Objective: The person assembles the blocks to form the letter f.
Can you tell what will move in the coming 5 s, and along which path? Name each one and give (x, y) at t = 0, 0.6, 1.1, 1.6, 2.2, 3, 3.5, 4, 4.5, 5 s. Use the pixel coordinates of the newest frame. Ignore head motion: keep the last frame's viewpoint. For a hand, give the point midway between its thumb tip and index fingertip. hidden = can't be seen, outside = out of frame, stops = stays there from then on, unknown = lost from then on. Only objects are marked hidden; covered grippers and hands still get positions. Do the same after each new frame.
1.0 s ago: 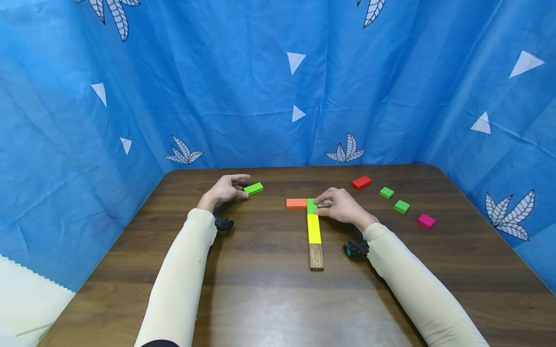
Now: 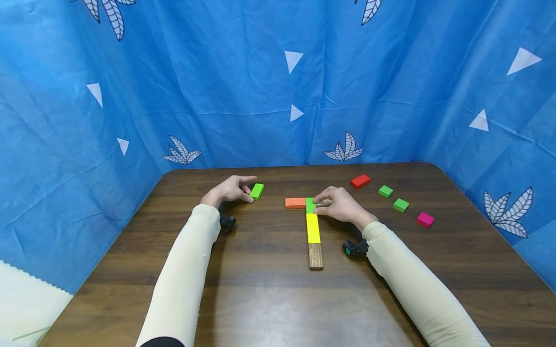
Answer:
long lime green block: (257, 191) (258, 191) (272, 186) (288, 186) (304, 187) (310, 190) stops
left hand: (253, 190) (255, 192) (269, 187) (286, 186) (303, 188) (308, 189) (308, 189) (307, 189) (308, 189) (309, 195)

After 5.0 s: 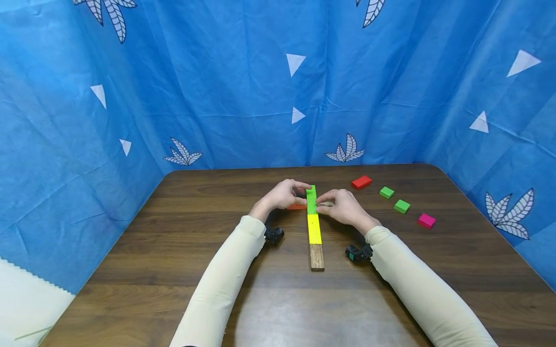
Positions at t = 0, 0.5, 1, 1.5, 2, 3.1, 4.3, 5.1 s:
red rectangular block: (361, 182) (361, 182) (361, 182) (361, 182) (361, 181) (356, 182) (327, 176) (318, 180)
right hand: (317, 206) (327, 199) (342, 190) (352, 180) (357, 180) (356, 183) (326, 176) (317, 180)

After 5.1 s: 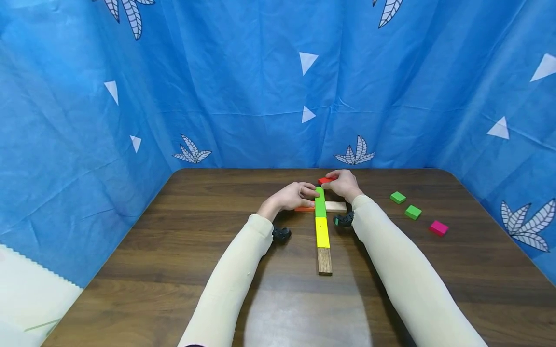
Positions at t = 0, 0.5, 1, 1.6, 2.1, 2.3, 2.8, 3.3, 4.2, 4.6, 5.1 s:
right hand: (325, 181) (324, 183) (325, 183) (326, 183) (326, 184) (326, 184) (325, 183) (329, 182) (351, 192) (372, 195) (401, 196)

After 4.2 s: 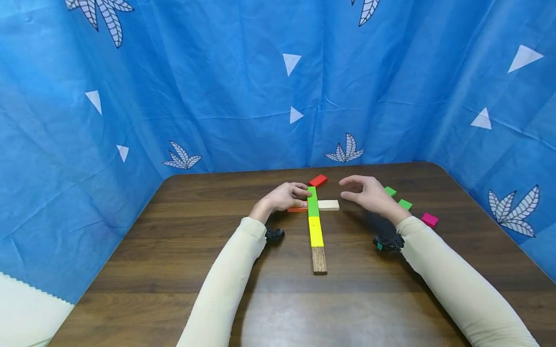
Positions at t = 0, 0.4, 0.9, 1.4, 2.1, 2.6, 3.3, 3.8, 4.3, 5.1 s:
small green square block: (406, 204) (406, 204) (406, 204) (406, 204) (406, 204) (404, 207) (404, 204) (398, 194) (387, 186) (361, 176)
right hand: (342, 190) (362, 192) (391, 191) (407, 198) (408, 201) (407, 205) (407, 203) (399, 194) (386, 185) (359, 176)

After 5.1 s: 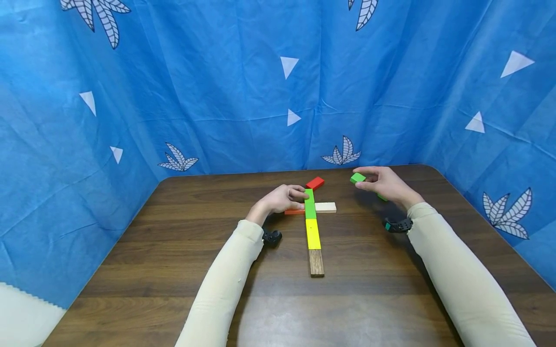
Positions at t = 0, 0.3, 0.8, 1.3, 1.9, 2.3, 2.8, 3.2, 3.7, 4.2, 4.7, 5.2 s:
small green square block: (358, 178) (348, 176) (340, 174) (337, 178) (332, 178) stops
right hand: (356, 178) (346, 175) (339, 175) (338, 178) (333, 177) (332, 176) (330, 176) (330, 177) (330, 177) (332, 177) (335, 175) (353, 175)

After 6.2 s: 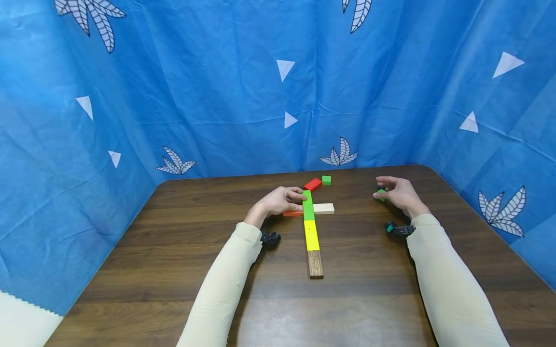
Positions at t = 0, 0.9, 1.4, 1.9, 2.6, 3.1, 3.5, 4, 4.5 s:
small green square block: (381, 194) (379, 189) (373, 185) (365, 183) (348, 181) (340, 182) stops
right hand: (378, 187) (378, 186) (371, 184) (363, 182) (346, 181) (339, 183) stops

